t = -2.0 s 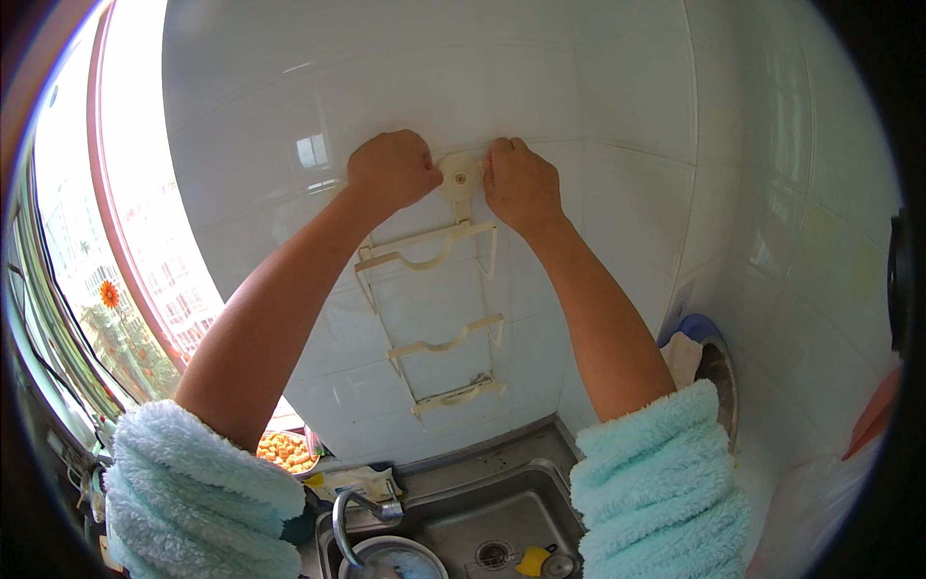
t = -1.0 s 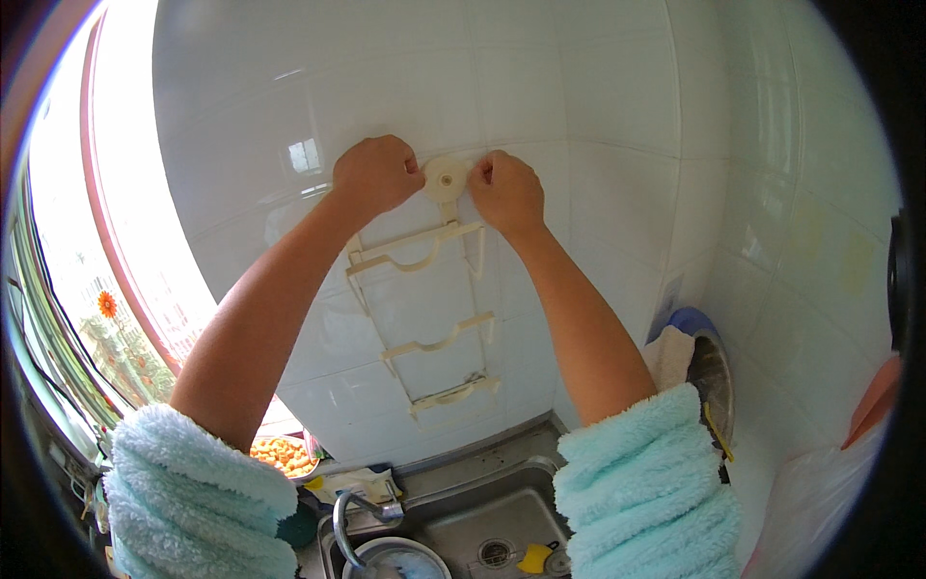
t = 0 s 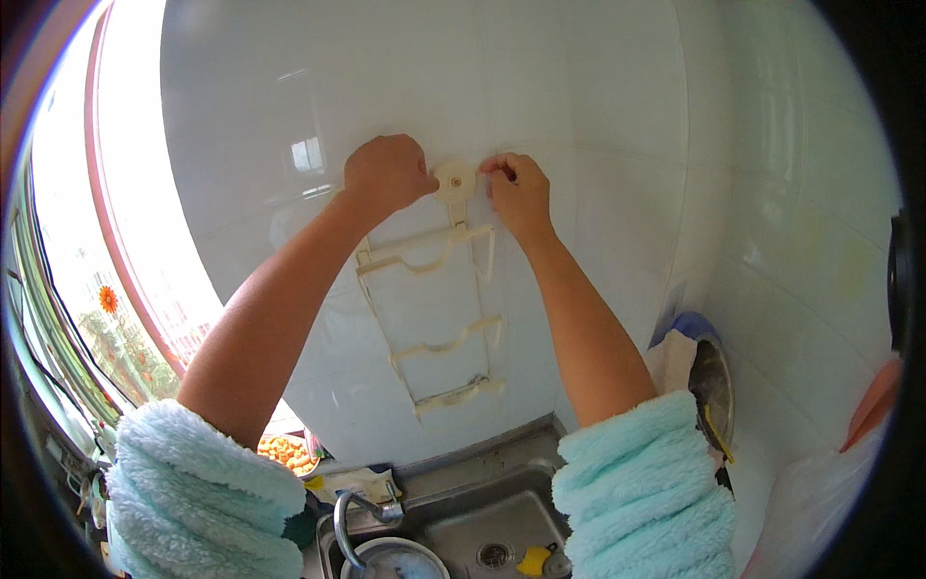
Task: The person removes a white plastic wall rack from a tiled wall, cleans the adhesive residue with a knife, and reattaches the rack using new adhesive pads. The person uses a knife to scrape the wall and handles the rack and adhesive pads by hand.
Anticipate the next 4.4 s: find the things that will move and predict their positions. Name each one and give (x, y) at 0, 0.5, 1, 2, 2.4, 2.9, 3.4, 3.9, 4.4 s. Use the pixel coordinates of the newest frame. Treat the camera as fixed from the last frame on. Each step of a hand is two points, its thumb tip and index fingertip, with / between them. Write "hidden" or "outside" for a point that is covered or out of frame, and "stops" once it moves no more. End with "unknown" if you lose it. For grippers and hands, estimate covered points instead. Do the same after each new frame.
left hand: (422, 187)/(408, 184) (420, 185)/(406, 185) (410, 185)/(401, 178) (397, 192)/(397, 191) (406, 199)/(406, 198) (402, 201)/(406, 196) (398, 215)/(423, 193) (401, 209)/(412, 197) (298, 256)/(307, 249)
right hand: (490, 175)/(483, 168) (495, 173)/(489, 169) (501, 195)/(494, 190) (463, 179)/(466, 166) (460, 181)/(465, 172) (459, 178)/(461, 169) (465, 174)/(467, 168) (469, 187)/(476, 168) (448, 212)/(455, 159)

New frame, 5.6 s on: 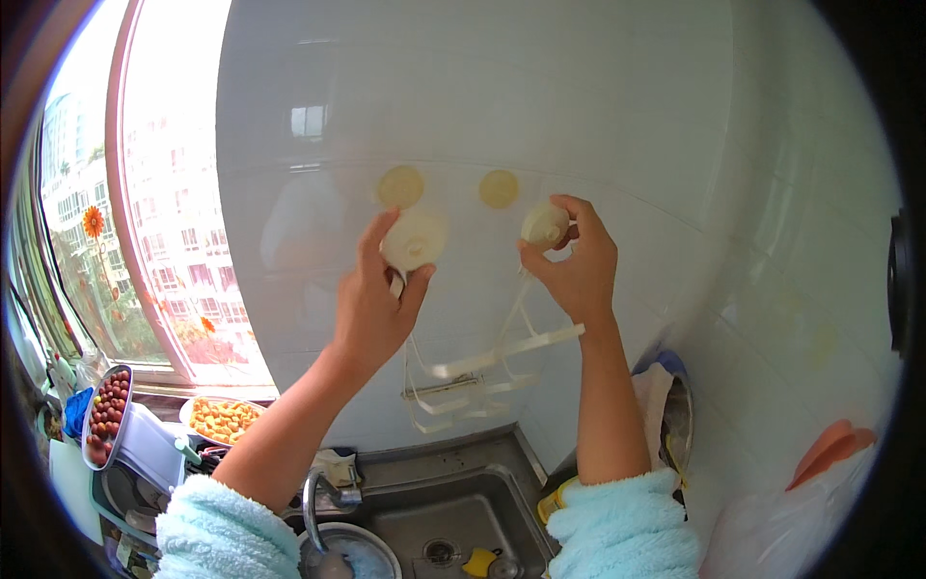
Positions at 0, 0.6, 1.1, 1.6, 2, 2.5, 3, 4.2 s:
white plastic wall rack: (470, 345) (474, 494) (468, 529) (458, 539) (458, 552) (456, 561) (451, 550) (451, 550)
left hand: (422, 268)/(387, 210) (421, 469)/(395, 443) (424, 520)/(420, 506) (431, 545)/(434, 541) outside outside outside outside
right hand: (521, 245)/(550, 202) (501, 435)/(531, 398) (498, 492)/(527, 470) (491, 527)/(518, 521) (493, 572)/(516, 572) outside outside outside

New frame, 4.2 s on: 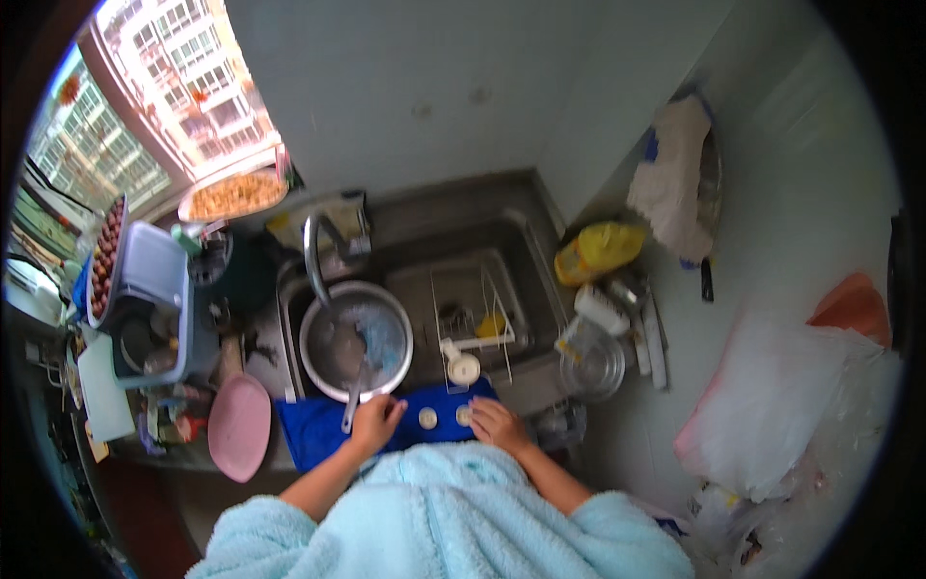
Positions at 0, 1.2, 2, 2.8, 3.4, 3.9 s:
left hand: (405, 406)/(394, 410) outside outside outside outside outside
right hand: (472, 421)/(471, 415) outside outside outside outside outside

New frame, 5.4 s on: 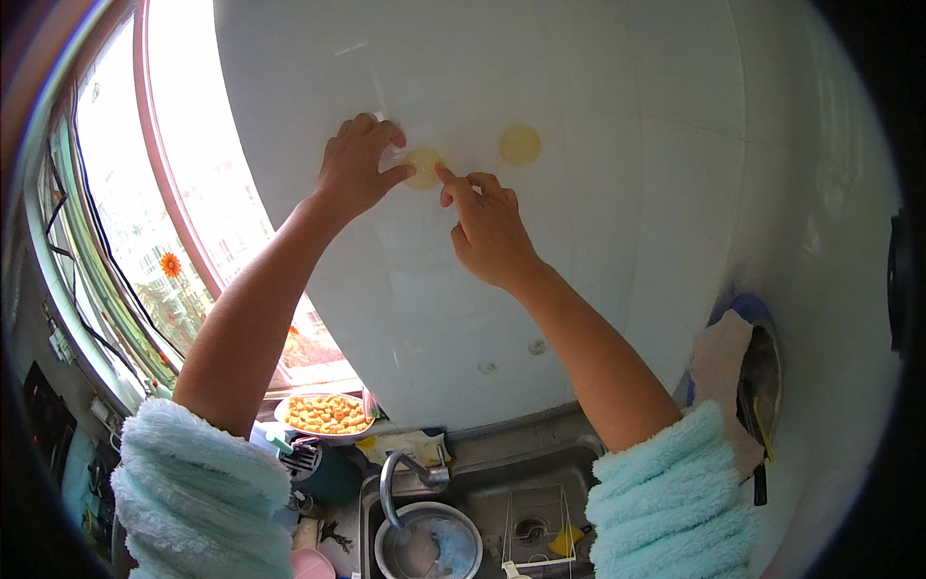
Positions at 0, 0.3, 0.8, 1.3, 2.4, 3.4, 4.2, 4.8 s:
left hand: (400, 171)/(395, 143) (396, 166)/(394, 142) (406, 171)/(397, 145) (403, 159)/(390, 141) (415, 184)/(410, 176) (462, 186)/(463, 176) (496, 131)/(486, 120) (510, 132)/(491, 121)
right hand: (470, 222)/(443, 180) (459, 217)/(439, 169) (460, 234)/(438, 205) (452, 228)/(441, 218) (440, 227)/(427, 183) (518, 224)/(512, 188) (509, 202)/(507, 172) (533, 201)/(530, 150)

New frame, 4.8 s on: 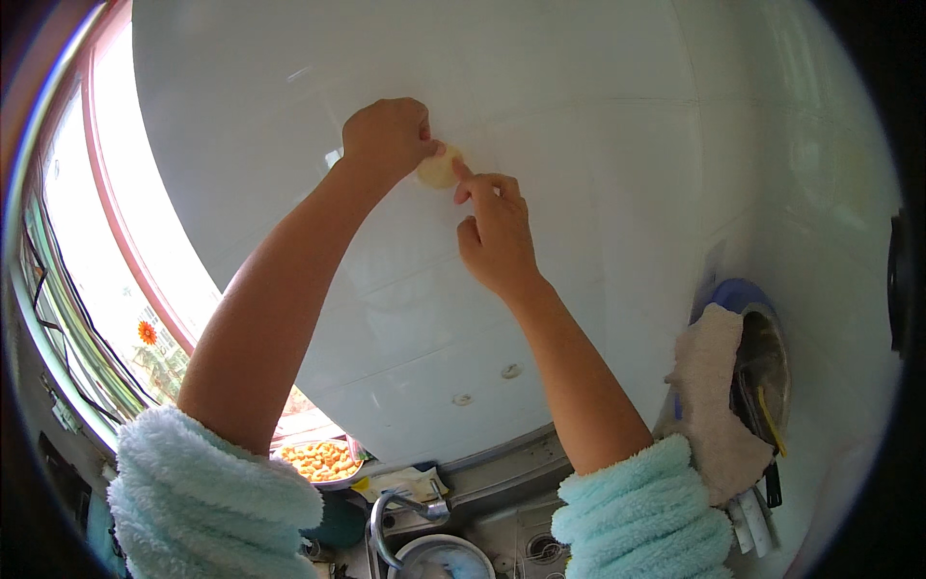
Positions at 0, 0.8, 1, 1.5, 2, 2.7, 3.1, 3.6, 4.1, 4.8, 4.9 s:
left hand: (435, 151)/(413, 144) (420, 163)/(411, 146) (420, 164)/(413, 148) (435, 177)/(419, 145) (439, 179)/(434, 146) (442, 170)/(430, 156) (415, 187)/(426, 172) (463, 224)/(437, 172) (481, 243)/(453, 184) (365, 284)/(354, 224) (364, 285)/(355, 225)
right hand: (472, 222)/(458, 167) (479, 189)/(449, 160) (476, 190)/(446, 152) (466, 229)/(452, 190) (476, 256)/(472, 213) (418, 446)/(406, 419) (466, 473)/(456, 463) (480, 505)/(474, 507) (456, 494)/(452, 494) (381, 257)/(358, 203) (378, 252)/(355, 202)

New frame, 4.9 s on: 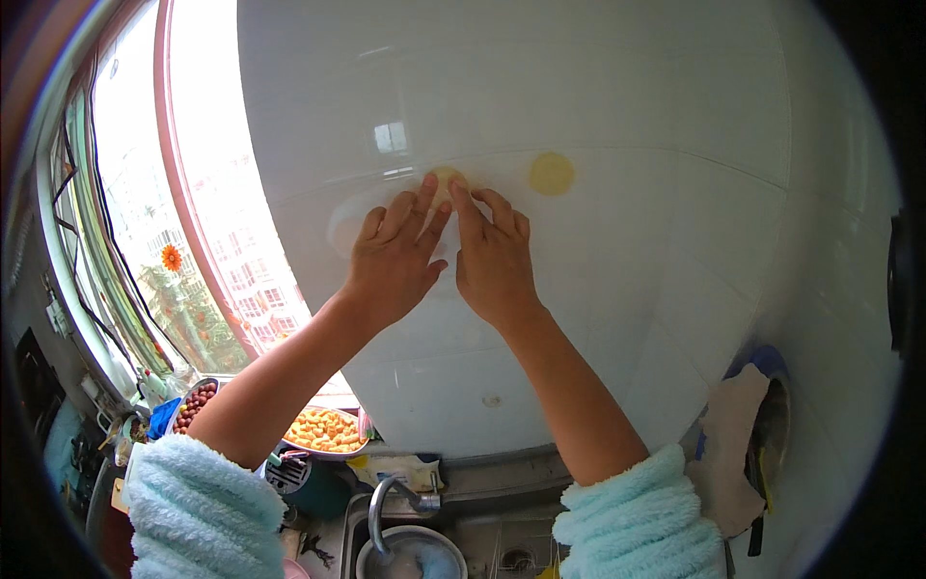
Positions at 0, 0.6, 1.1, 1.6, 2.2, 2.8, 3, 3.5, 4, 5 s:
cleaver with mint green handle: hidden hidden (263, 456) (263, 456) (247, 452) (340, 517) (414, 555) (703, 472) (724, 222) (711, 209)
left hand: (436, 266)/(448, 205) (408, 248)/(413, 183) outside (295, 482)/(274, 462) (258, 413)/(252, 409) (296, 510)/(305, 521) (358, 533)/(371, 548) (460, 434)/(454, 414) (416, 169)/(400, 123) (424, 160)/(404, 122)
right hand: (465, 236)/(458, 181) (465, 218)/(461, 187) (455, 555)/(441, 557) outside outside outside/(372, 577) (381, 572)/(389, 552) (614, 400)/(587, 428) (626, 145)/(610, 187) (602, 138)/(601, 177)

